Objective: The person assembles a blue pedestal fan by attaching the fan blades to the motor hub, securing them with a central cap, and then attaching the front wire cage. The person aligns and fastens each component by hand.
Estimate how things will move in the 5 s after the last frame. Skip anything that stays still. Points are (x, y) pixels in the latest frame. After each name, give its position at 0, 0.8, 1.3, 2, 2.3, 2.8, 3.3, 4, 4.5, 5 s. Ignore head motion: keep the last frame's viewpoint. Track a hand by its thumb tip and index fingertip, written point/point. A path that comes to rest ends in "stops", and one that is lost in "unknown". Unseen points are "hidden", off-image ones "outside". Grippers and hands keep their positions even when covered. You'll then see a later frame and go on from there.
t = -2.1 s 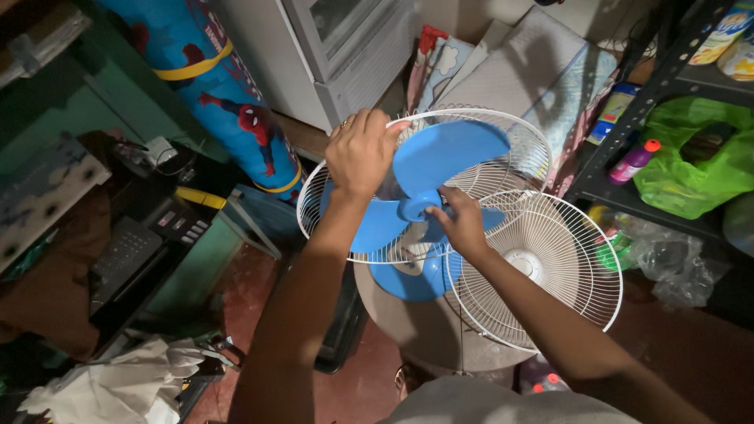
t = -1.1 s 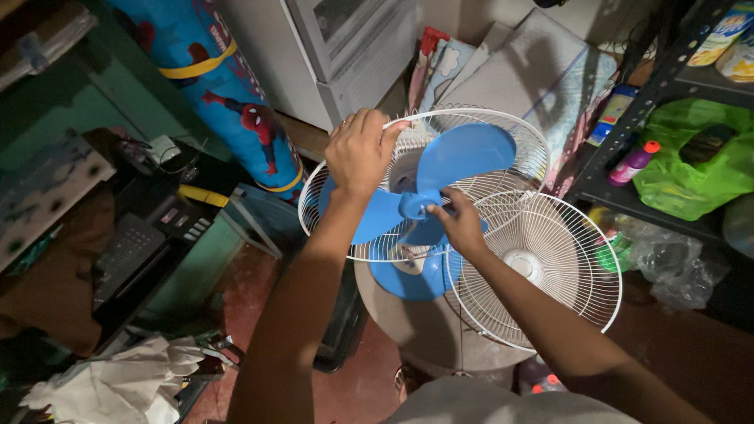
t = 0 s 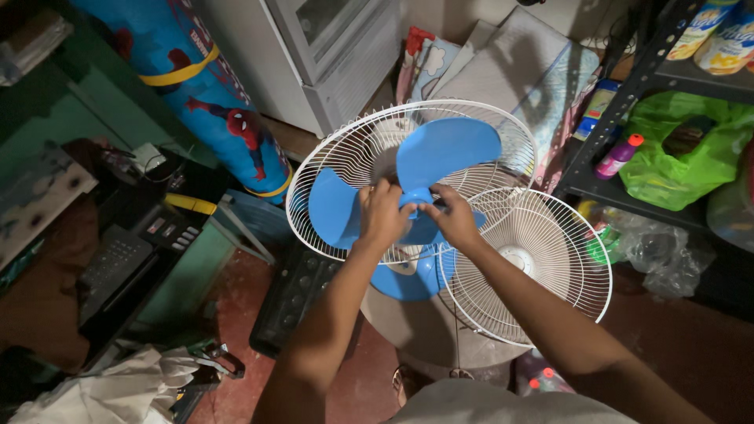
left hand: (415, 207)/(403, 193) (415, 207)/(402, 198) (415, 208)/(400, 199) (415, 208)/(407, 198) (416, 207)/(403, 200) (403, 189)/(395, 191) (399, 190)/(387, 198) (408, 212)/(394, 199) (406, 212)/(392, 199) (406, 210)/(391, 194)
right hand: (420, 207)/(427, 186) (421, 207)/(427, 187) (423, 206)/(429, 184) (436, 190)/(413, 205) (436, 189)/(413, 207) (434, 190)/(412, 207) (418, 207)/(424, 184) (422, 207)/(422, 184) stops

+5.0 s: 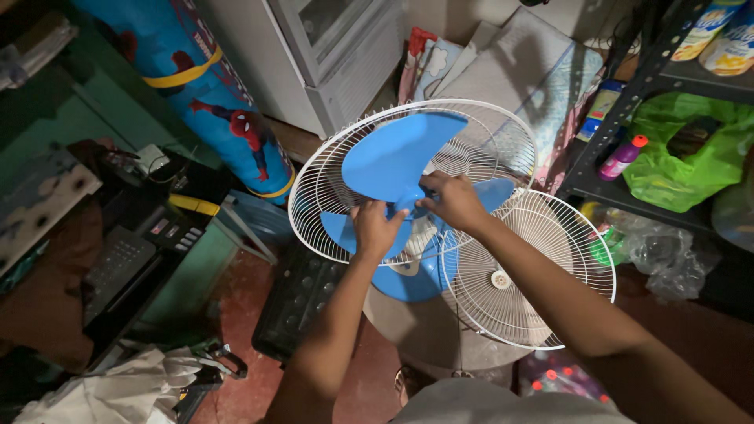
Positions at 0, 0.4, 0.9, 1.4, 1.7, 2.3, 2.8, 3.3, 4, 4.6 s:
left hand: (407, 212)/(392, 196) (411, 214)/(399, 192) (412, 214)/(399, 191) (413, 217)/(401, 196) (414, 218)/(400, 197) (377, 208)/(343, 201) (386, 127)/(380, 114) (383, 128)/(382, 126) (380, 130)/(379, 127) (374, 130)/(375, 129)
right hand: (420, 207)/(419, 186) (425, 207)/(420, 183) (425, 209)/(419, 182) (439, 210)/(450, 199) (437, 201)/(426, 216) (429, 196)/(420, 207) (429, 196)/(428, 205) (421, 200)/(422, 207) (409, 198)/(431, 193) (416, 193)/(418, 206)

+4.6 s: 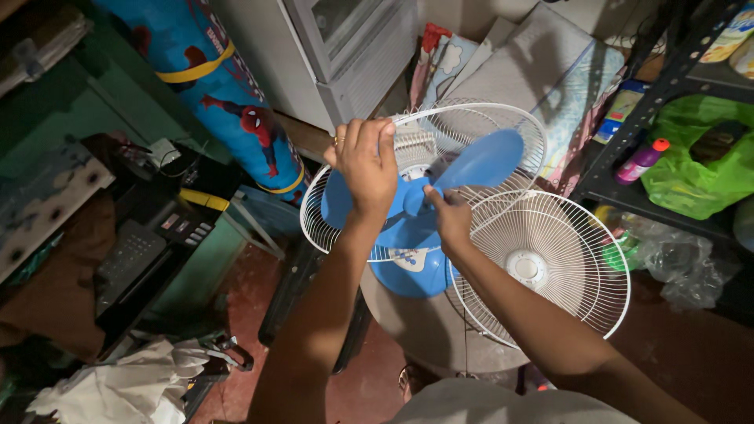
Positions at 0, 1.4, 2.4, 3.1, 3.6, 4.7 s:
left hand: (391, 126)/(391, 124) (456, 228)/(454, 206) (518, 278)/(521, 259) (505, 277)/(501, 260) (505, 281)/(497, 269) (515, 275)/(512, 268)
right hand: (428, 190)/(430, 203) (462, 209)/(465, 203) (530, 273)/(539, 264) (523, 282)/(531, 271) (521, 287)/(527, 273) (529, 279)/(530, 273)

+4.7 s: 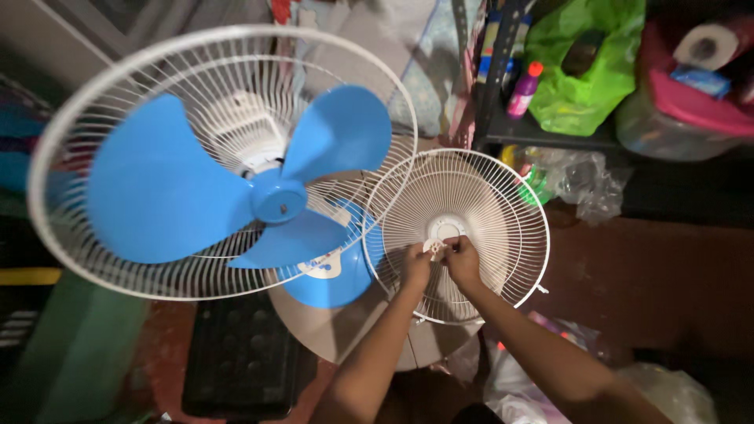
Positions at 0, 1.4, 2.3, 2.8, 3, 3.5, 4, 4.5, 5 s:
small white fan blade cap: (435, 249) (285, 270) (279, 272) (275, 267) (270, 270) (281, 261) (270, 247) (266, 245) (264, 244)
left hand: (432, 249)/(427, 242) (307, 259)/(302, 243) (286, 261)/(293, 254) (279, 261)/(288, 245) (277, 263)/(288, 244) (286, 254)/(294, 245) (282, 243)/(288, 237) stops
right hand: (447, 248)/(446, 241) (327, 261)/(313, 242) (305, 258)/(317, 231) (309, 258)/(314, 231) (308, 263)/(311, 233) (307, 248)/(322, 235) (298, 232)/(303, 234) (297, 231)/(303, 231) (297, 227)/(304, 228)

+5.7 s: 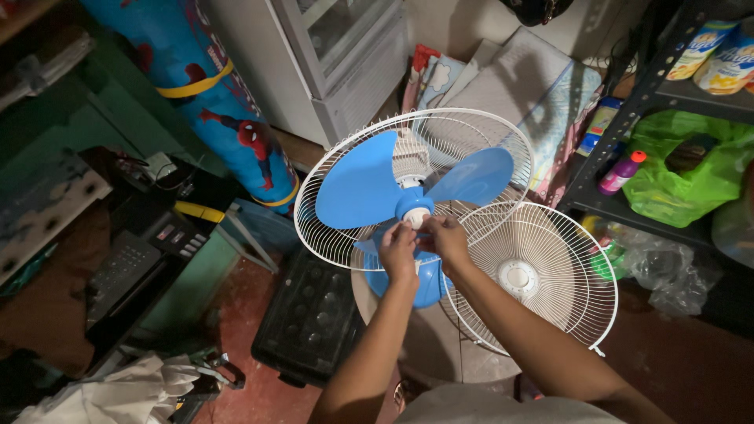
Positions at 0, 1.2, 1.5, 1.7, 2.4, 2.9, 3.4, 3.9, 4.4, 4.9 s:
left hand: (406, 224)/(405, 222) (403, 222)/(404, 220) (403, 222)/(405, 218) (402, 222)/(405, 218) (401, 222)/(403, 217) (410, 203)/(396, 195) (404, 193)/(399, 198) (402, 199)/(395, 198) (409, 220)/(408, 215) (408, 220)/(408, 215)
right hand: (428, 217)/(429, 221) (428, 215)/(425, 224) (428, 215)/(425, 223) (427, 214)/(423, 223) (411, 216)/(429, 215) (413, 218)/(429, 215) (424, 214)/(426, 220) (430, 214)/(414, 219) (430, 219)/(425, 219) (429, 215)/(421, 222)

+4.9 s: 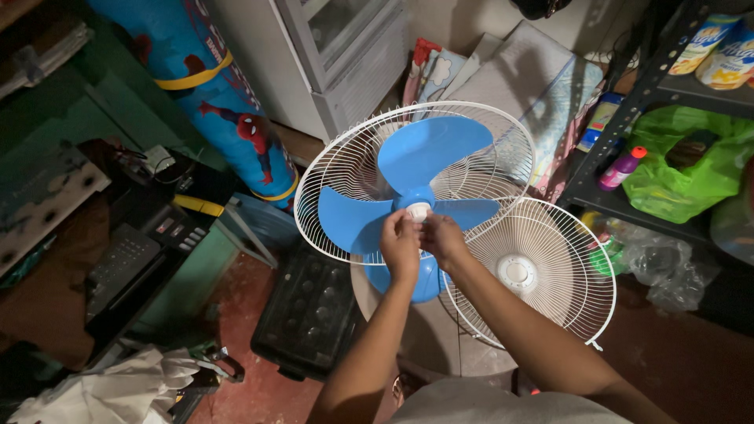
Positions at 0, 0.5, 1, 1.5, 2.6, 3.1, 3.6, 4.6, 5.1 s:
right hand: (429, 211)/(420, 218) (430, 210)/(419, 214) (432, 213)/(426, 216) (430, 210)/(419, 217) (417, 224)/(431, 210) stops

